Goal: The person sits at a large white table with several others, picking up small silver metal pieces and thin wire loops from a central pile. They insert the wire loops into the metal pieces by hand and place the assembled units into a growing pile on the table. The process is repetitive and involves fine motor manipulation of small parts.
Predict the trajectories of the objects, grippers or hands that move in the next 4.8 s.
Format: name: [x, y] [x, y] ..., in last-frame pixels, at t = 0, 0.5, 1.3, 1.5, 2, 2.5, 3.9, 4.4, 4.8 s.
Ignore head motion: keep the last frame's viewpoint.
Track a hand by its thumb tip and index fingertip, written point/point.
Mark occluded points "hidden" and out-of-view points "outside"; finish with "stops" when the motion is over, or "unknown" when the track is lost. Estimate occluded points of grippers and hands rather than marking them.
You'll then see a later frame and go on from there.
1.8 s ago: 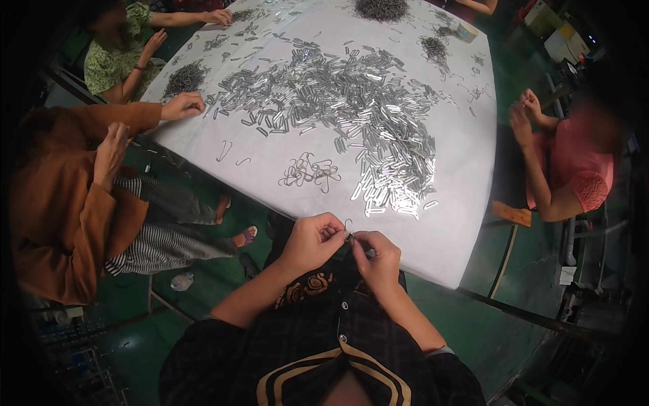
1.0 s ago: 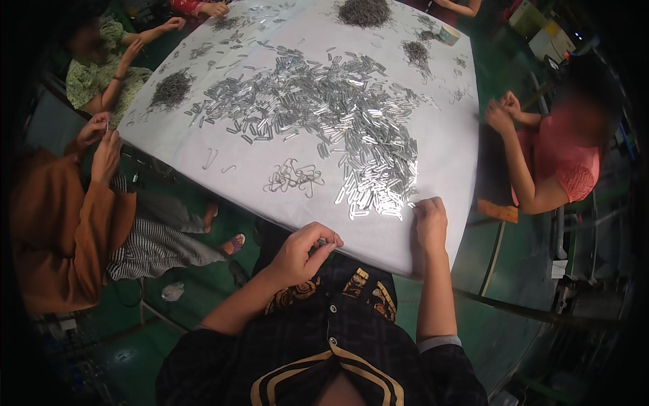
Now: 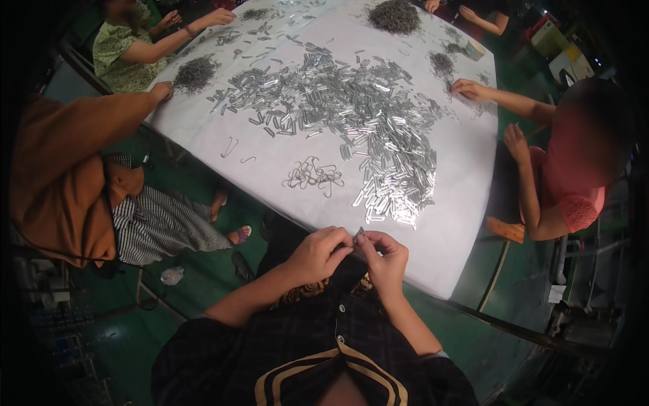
thin wire hook: hidden hidden hidden [313, 179] [351, 232] hidden hidden hidden hidden
flat silver metal clip: hidden hidden hidden hidden hidden hidden [376, 224] [367, 229] [363, 232]
left hand: [348, 251]/[345, 244] [350, 253]/[348, 247] [321, 181]/[319, 177] [316, 181]/[313, 180] [347, 242]/[345, 242] [346, 245]/[349, 240] [355, 258]/[351, 252] stops
right hand: [359, 237]/[361, 236] [362, 241]/[362, 239] [356, 250]/[356, 248] [354, 250]/[355, 247] [356, 249]/[358, 244] [366, 244]/[368, 238] [370, 229]/[366, 222] [366, 232]/[360, 226] [357, 237]/[356, 237]

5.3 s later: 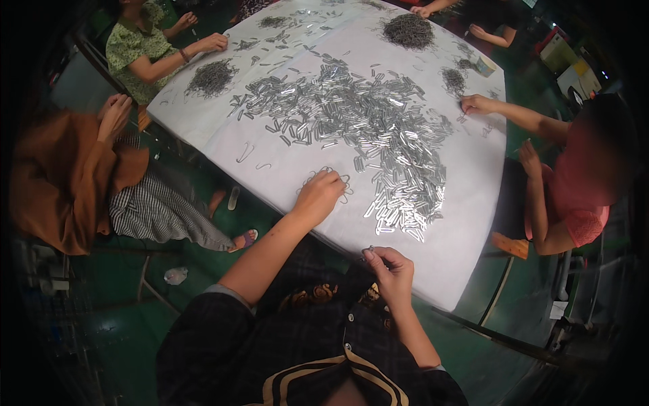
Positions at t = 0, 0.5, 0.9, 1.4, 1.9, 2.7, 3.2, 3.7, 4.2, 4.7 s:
chain of metal clips and wire hooks: [368, 250] [359, 254] [363, 255] [362, 253] [363, 252] [361, 259] [363, 267] [364, 267] [365, 262] [369, 258]
thin wire hook: hidden hidden [338, 181] [359, 239] [364, 245] hidden hidden hidden hidden hidden
flat silver metal clip: hidden hidden hidden hidden hidden hidden hidden hidden [393, 236] [375, 241]
left hand: [341, 191]/[341, 188] [332, 191]/[334, 190] [335, 182]/[332, 182] [356, 248]/[355, 247] [359, 255]/[357, 252] [351, 259]/[356, 257] [355, 271]/[359, 266] [359, 271]/[359, 265] [357, 267]/[359, 262] [360, 265]/[360, 259]
right hand: [366, 254]/[367, 252] [359, 256]/[360, 253] [361, 258]/[362, 256] [361, 256]/[364, 253] [361, 256]/[363, 252] [414, 240]/[419, 235] [414, 237]/[416, 233] [416, 234]/[422, 233] [394, 239]/[398, 234] [376, 245]/[371, 242]

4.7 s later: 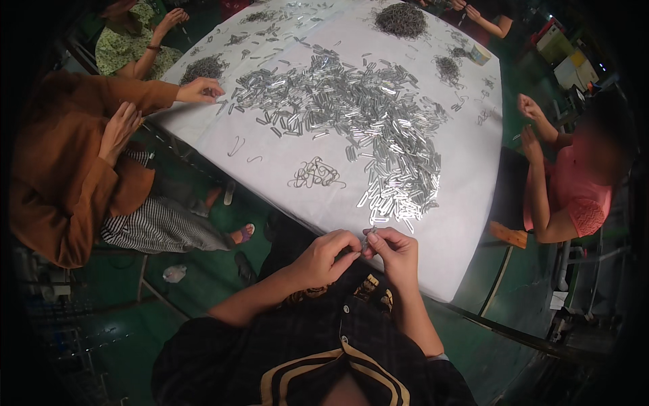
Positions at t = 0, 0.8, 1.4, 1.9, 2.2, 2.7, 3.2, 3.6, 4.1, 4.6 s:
thin wire hook: hidden hidden [335, 177] [332, 194] [354, 224] [364, 232] hidden hidden hidden hidden
flat silver metal clip: hidden hidden hidden hidden hidden hidden [408, 225] [396, 223] [370, 230] hidden
left hand: [354, 256]/[354, 249] [335, 201]/[335, 197] [331, 178]/[329, 179] [333, 190]/[332, 188] [351, 227]/[352, 224] [356, 236]/[358, 233] [344, 247]/[346, 245] [354, 254]/[354, 249] [358, 252]/[353, 246] [349, 249]/[350, 242]
right hand: [370, 235]/[365, 232] [360, 245]/[362, 239] [358, 247]/[359, 241] [355, 246]/[357, 241] [356, 246]/[357, 240] [359, 248]/[360, 240] [410, 230]/[413, 226] [392, 230]/[393, 227] [369, 236]/[368, 235] [366, 240]/[366, 236]

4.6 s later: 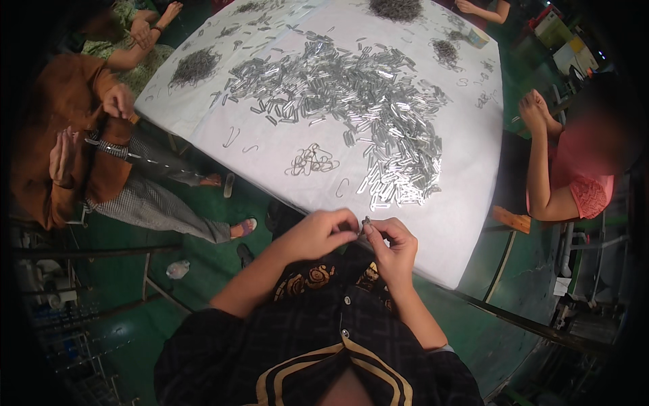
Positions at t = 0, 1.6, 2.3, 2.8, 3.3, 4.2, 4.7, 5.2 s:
thin wire hook: [342, 187] [352, 207] hidden hidden hidden hidden hidden hidden
flat silver metal clip: hidden hidden hidden [411, 198] [369, 219] hidden hidden hidden
thin wire hook: hidden hidden hidden hidden hidden hidden [299, 155] [287, 147]
left hand: [351, 237]/[351, 230] [348, 217]/[345, 216] [347, 229]/[349, 225] [349, 235]/[349, 231] [355, 236]/[353, 230] [284, 171]/[285, 171] [288, 161]/[287, 161] [278, 151]/[282, 147]
right hand: [367, 227]/[367, 223] [360, 229]/[361, 224] [375, 224]/[377, 219] [410, 205]/[409, 199] [372, 213]/[377, 210] [361, 226]/[367, 225] [359, 228]/[363, 226] [356, 228]/[359, 224]

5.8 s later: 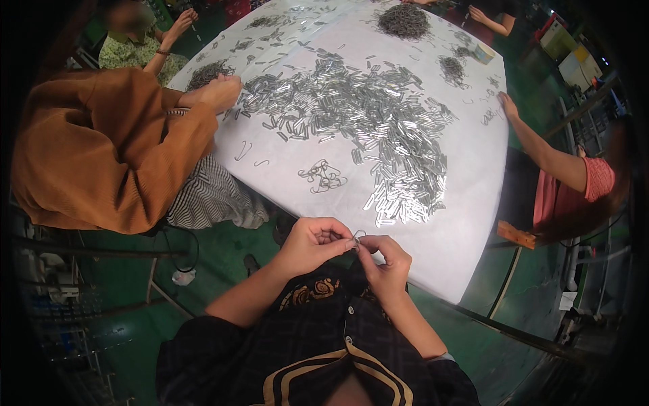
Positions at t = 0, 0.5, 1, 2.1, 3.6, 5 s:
chain of metal clips and wire hooks: [357, 244] [361, 242] [343, 247] [62, 320] hidden hidden
left hand: [349, 243]/[351, 238] [355, 242]/[356, 237] [338, 251]/[336, 243] unknown
right hand: [359, 246]/[362, 240] [358, 249]/[372, 235] [381, 229]/[401, 210] [374, 247]/[375, 200] [381, 237]/[388, 197] [374, 250]/[378, 206]

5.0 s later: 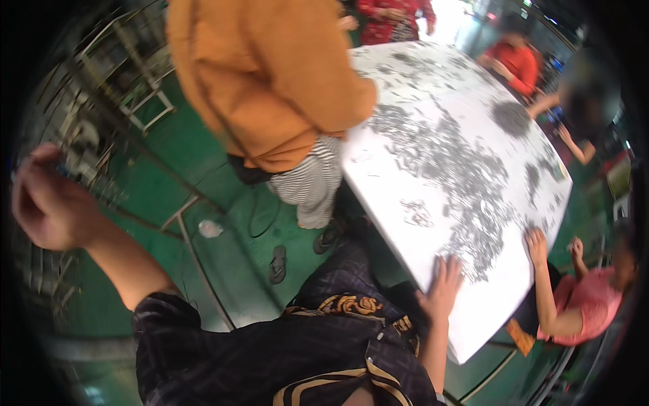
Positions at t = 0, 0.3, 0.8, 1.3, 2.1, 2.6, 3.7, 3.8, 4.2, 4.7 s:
left hand: [36, 166]/[30, 158] [406, 218]/[411, 214] [413, 200]/[413, 198] [424, 236]/[425, 234] [429, 233]/[430, 231] [431, 235]/[431, 234] [432, 233]/[432, 232] stops
right hand: [418, 293]/[442, 258] [414, 295]/[441, 260] [413, 294]/[438, 259] [412, 294]/[438, 259] [481, 245]/[496, 242] [466, 255]/[485, 250] [476, 253]/[487, 244] [471, 258]/[479, 247] [457, 273]/[463, 265] [454, 272]/[447, 267]

